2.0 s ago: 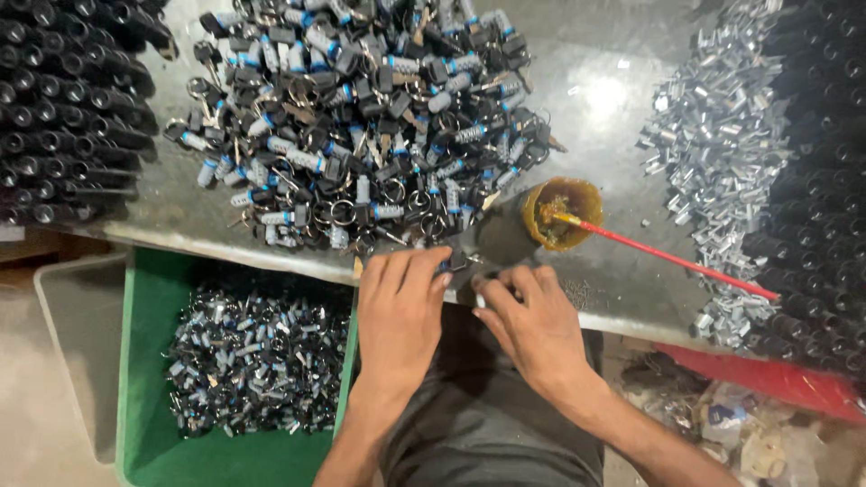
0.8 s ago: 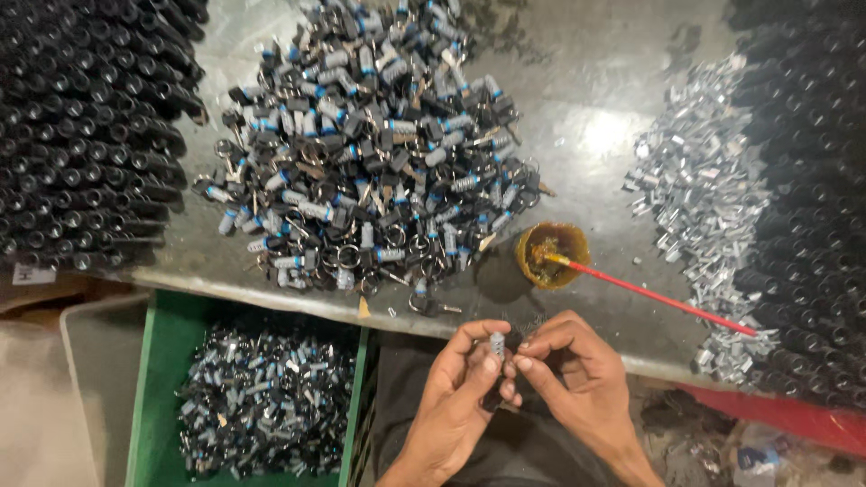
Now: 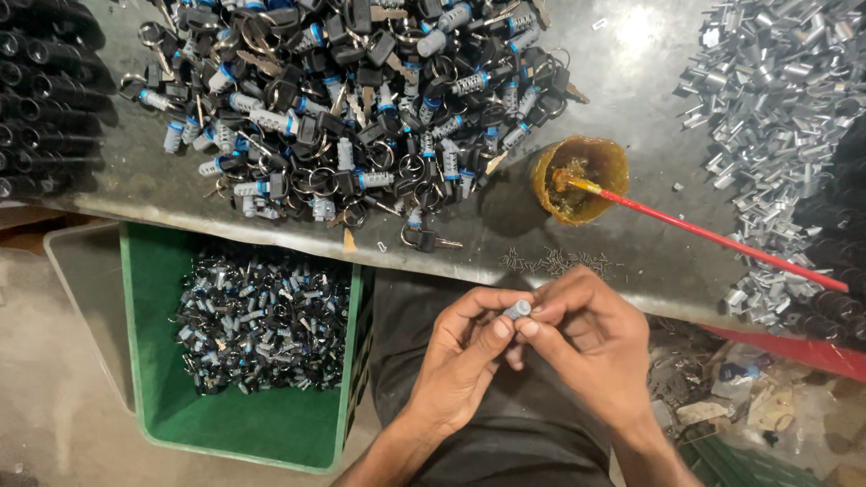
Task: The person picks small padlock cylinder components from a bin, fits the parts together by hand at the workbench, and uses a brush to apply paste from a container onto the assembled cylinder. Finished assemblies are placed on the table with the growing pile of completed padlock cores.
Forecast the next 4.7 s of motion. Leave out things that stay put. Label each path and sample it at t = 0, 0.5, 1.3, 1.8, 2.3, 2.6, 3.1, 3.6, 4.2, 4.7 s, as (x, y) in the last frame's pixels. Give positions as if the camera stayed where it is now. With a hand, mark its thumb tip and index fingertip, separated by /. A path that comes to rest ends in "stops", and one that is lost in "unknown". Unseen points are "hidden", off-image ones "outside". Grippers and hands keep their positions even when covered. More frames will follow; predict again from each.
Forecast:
red-handled paste brush: (704, 233) (704, 227) (682, 222) (682, 222) (682, 222) (682, 222) (682, 222) (711, 218) (680, 207) (680, 207)
grey lock cylinder with keys: (517, 314) (533, 229) hidden hidden hidden hidden hidden hidden hidden hidden
grey lock cylinder with keys: hidden hidden hidden hidden (395, 252) (513, 314) (520, 314) (554, 255) (545, 251) hidden
left hand: (506, 322)/(523, 304) (510, 238)/(523, 226) (362, 346)/(366, 321) (468, 177)/(453, 155) (400, 250)/(397, 245) (500, 315)/(514, 293) (508, 323)/(524, 306) (530, 267)/(541, 252) (510, 267)/(536, 251) (363, 302)/(354, 281)
right hand: (528, 328)/(545, 315) (698, 225)/(710, 218) (549, 317)/(542, 292) (501, 290)/(496, 257) (523, 294)/(521, 285) (538, 309)/(548, 301) (530, 326)/(548, 311) (727, 221)/(746, 210) (709, 222)/(697, 208) (519, 289)/(519, 256)

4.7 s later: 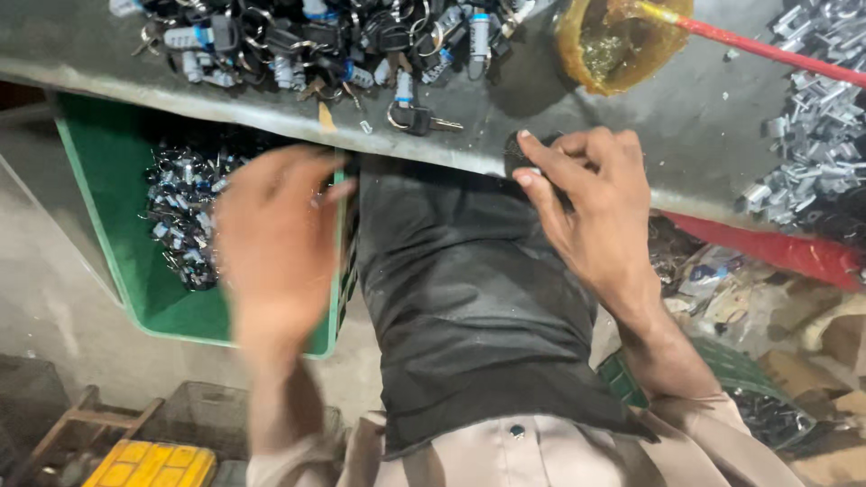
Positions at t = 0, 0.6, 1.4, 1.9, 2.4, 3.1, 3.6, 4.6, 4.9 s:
red-handled paste brush: (754, 47) (754, 47) (754, 47) (754, 47) (754, 47) (754, 47) (754, 47) (754, 47) outside
grey lock cylinder with keys: hidden hidden hidden hidden hidden (499, 209) (501, 204) (524, 210) (558, 178)
left hand: (342, 191)/(331, 166) (500, 75)/(471, 16) (508, 174)/(506, 173) (500, 145)/(491, 145) (511, 26)/outside (479, 193)/(518, 200) (493, 199)/(516, 186) (505, 213)/(527, 192) (534, 189)/(538, 161)
right hand: (520, 179)/(523, 139) (501, 179)/(496, 165) (525, 179)/(536, 166) (525, 164)/(529, 155) (511, 214)/(519, 207) (537, 205)/(555, 197) (532, 214)/(551, 207) (615, 190)/(642, 125) (801, 49)/(817, 37)

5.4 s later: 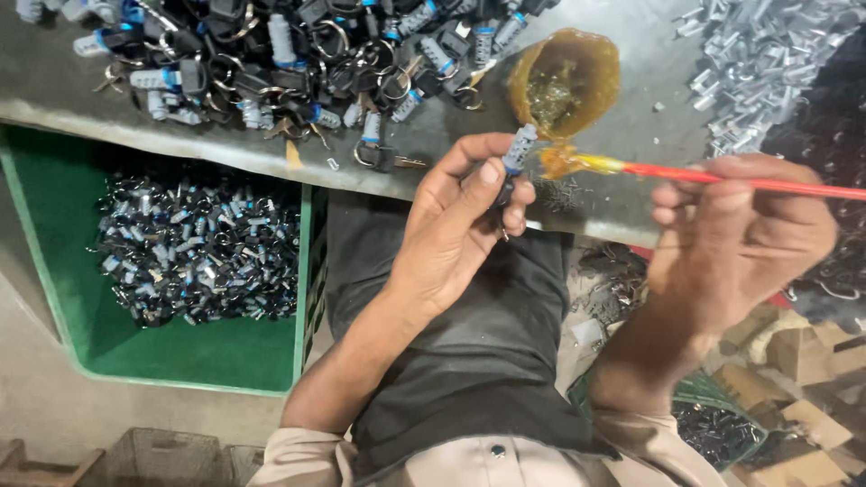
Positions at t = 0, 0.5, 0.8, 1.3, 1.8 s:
red-handled paste brush: (710, 177) (669, 129) stops
grey lock cylinder with keys: (516, 157) (382, 267) hidden hidden hidden
left hand: (487, 176)/(507, 153) (364, 277)/(381, 249) (332, 220)/(322, 189) (402, 114)/(400, 111) (403, 128)/(383, 120)
right hand: (731, 173)/(717, 169) (535, 201)/(536, 174) (452, 215)/(447, 171) (454, 225)/(458, 214) (488, 238)/(497, 237)

